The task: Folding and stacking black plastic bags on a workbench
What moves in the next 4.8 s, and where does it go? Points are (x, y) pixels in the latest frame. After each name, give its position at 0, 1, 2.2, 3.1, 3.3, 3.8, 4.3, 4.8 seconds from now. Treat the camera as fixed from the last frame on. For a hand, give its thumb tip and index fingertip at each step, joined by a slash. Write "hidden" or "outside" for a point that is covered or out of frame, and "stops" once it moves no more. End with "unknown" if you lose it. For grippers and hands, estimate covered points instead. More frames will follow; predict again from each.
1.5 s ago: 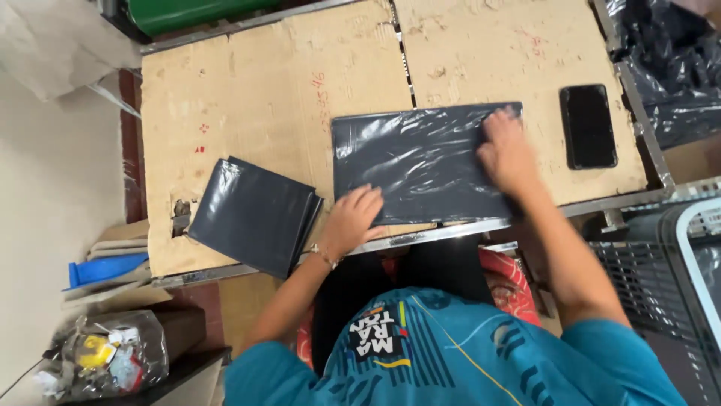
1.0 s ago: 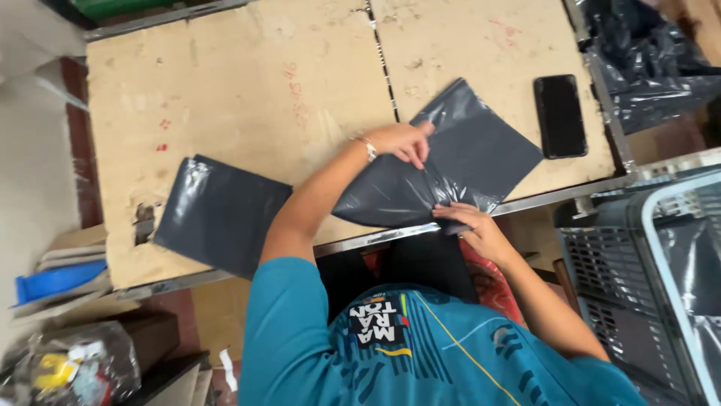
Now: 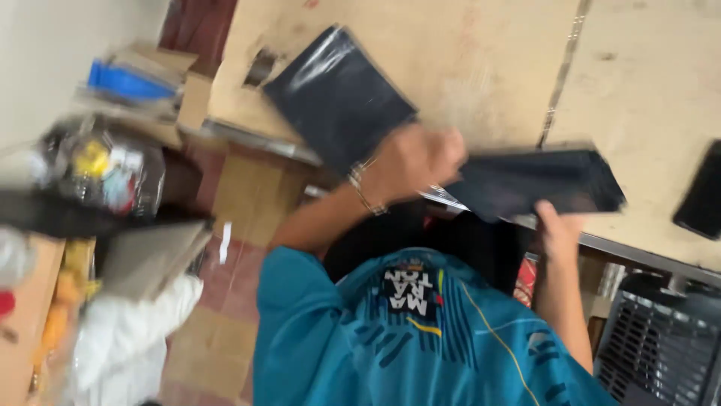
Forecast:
black plastic bag: (530, 183) (355, 100) outside (685, 399) (688, 401) (711, 404) hidden hidden
folded black plastic bag: (338, 101) (353, 112) outside hidden hidden hidden hidden hidden
left hand: (460, 156)/(457, 139) (332, 57)/(315, 46) (446, 135)/(445, 107) (450, 141)/(453, 117) (448, 141)/(452, 117) (424, 128)/(429, 102) (451, 57)/(447, 38) (443, 59)/(440, 51)
right hand: (538, 197)/(557, 176) (344, 178)/(333, 146) outside outside outside (644, 393)/(690, 380) outside (529, 101)/(564, 72)

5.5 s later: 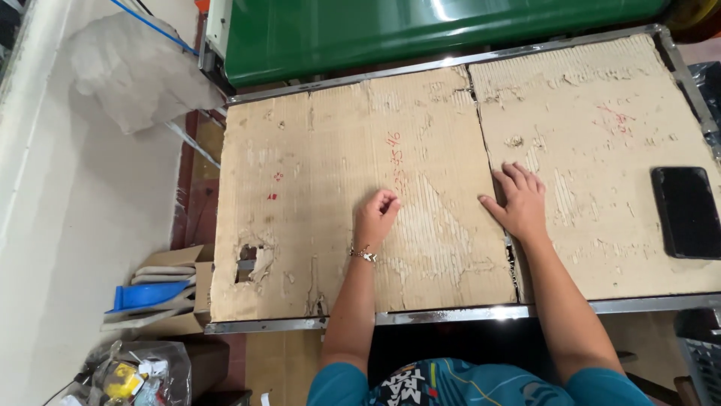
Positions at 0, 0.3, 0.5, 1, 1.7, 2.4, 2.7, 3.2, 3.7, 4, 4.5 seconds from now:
narrow black plastic bag: hidden hidden hidden hidden hidden outside outside (359, 156) (361, 236) (370, 194) (367, 199)
wide black plastic bag: hidden hidden hidden hidden hidden outside outside (551, 143) stops
left hand: (398, 201)/(395, 200) (399, 201)/(396, 202) (400, 202)/(397, 201) (403, 200)/(399, 199) (285, 154)/(259, 121) (351, 62)/(364, 70) (327, 77)/(339, 86) (313, 278)/(312, 268) (240, 256)/(235, 230) (303, 269)/(281, 278) (303, 304)/(294, 304)
right hand: (480, 200)/(494, 172) (480, 200)/(493, 172) (481, 199)/(495, 172) (481, 196)/(493, 170) (573, 109)/(578, 84) (538, 43)/(510, 54) (529, 50)/(519, 61) (448, 232)/(487, 190) (469, 257)/(465, 240) (428, 182)/(439, 167) (462, 253)/(472, 220)

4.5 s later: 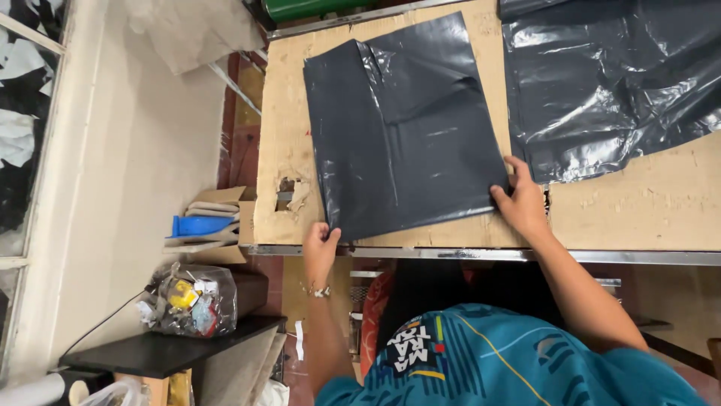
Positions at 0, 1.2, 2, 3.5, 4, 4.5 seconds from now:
narrow black plastic bag: (403, 130) (402, 125) (409, 186) (357, 208) (348, 196) (348, 196)
wide black plastic bag: (608, 85) (608, 85) (608, 85) (608, 85) (604, 74) (592, 60)
left hand: (338, 230)/(330, 231) (376, 132)/(372, 123) (371, 163)/(351, 147) (318, 196)/(308, 194) (545, 167)/(565, 133) (522, 74)/(535, 63)
right hand: (493, 190)/(507, 159) (435, 52)/(439, 36) (433, 202)/(432, 168) (604, 148)/(612, 130) unknown

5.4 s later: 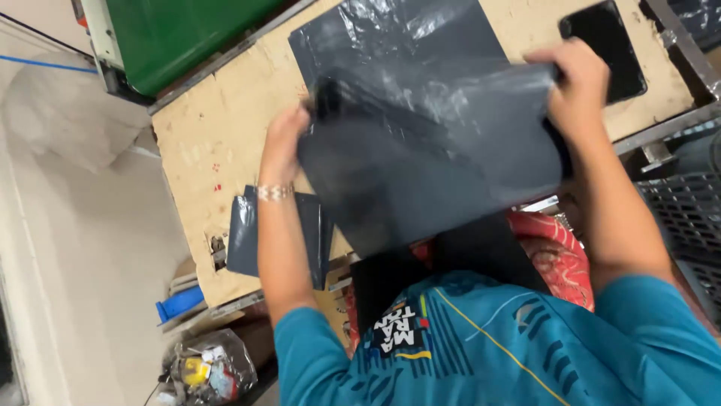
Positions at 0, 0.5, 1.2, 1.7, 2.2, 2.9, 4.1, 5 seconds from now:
wide black plastic bag: (428, 135) (407, 104) (413, 98) (428, 129) (433, 147) (470, 146) (492, 167) (407, 192)
left hand: (305, 112)/(308, 112) (313, 102)/(309, 113) (430, 124)/(415, 94) (297, 124)/(333, 115) (369, 183)/(350, 172) (461, 156)/(459, 153) (387, 210)/(389, 213) (244, 233)/(222, 245)
right hand: (541, 71)/(528, 59) (467, 5)/(479, 7) outside (508, 114)/(507, 102) (560, 155)/(529, 143) (463, 222)/(447, 206) (515, 171)/(535, 146) (404, 197)/(409, 172)

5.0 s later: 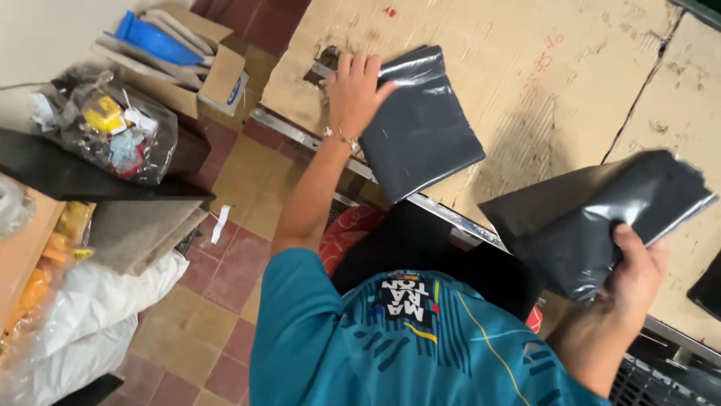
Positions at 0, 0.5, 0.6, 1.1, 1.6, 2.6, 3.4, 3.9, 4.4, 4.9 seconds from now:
wide black plastic bag: (597, 220) (415, 114) (412, 115) (424, 118) (436, 148) outside outside hidden hidden hidden
left hand: (399, 83)/(374, 69) (353, 80)/(346, 70) (355, 85)/(347, 73) (417, 96)/(402, 54) (449, 107)/(444, 80) (553, 201)/(559, 193) (543, 202)/(552, 192) (521, 183)/(522, 169) (514, 112)/(512, 105) (514, 106)/(509, 105)
right hand: (619, 228)/(635, 214) (437, 153)/(441, 148) (434, 159)/(445, 153) (374, 208)/(366, 175) (460, 161)/(520, 113) outside outside unknown

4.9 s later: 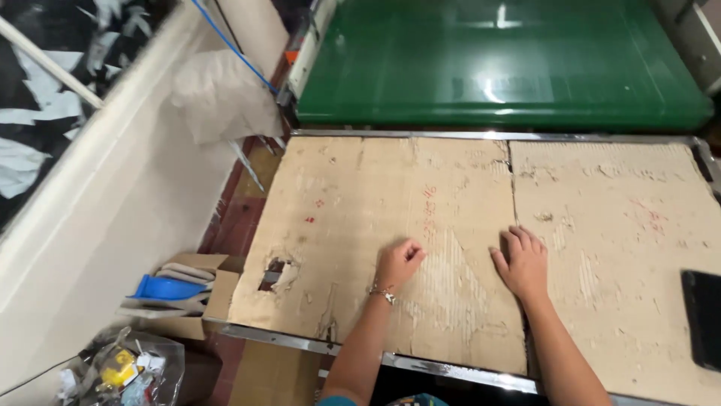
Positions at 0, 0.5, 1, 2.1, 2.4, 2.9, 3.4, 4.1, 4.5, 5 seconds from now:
narrow black plastic bag: hidden hidden hidden outside outside (431, 63) (402, 262) (467, 286) (502, 266) (527, 276)
wide black plastic bag: hidden hidden hidden outside outside (584, 94) (602, 291) stops
left hand: (424, 252)/(421, 252) (423, 252)/(420, 254) (424, 253)/(420, 254) (413, 140)/(413, 146) (393, 125)/(407, 128) (385, 149)/(381, 157) (353, 375)/(353, 375) (389, 243)/(390, 236) (370, 326)/(369, 321) (390, 327)/(398, 315)
right hand: (492, 251)/(503, 233) (493, 253)/(501, 237) (494, 253)/(501, 238) (544, 164)/(544, 163) (553, 133)/(544, 136) (565, 169)/(567, 181) (471, 304)/(467, 292) (450, 310)/(460, 309) (437, 322)/(437, 316) (462, 288)/(462, 284)

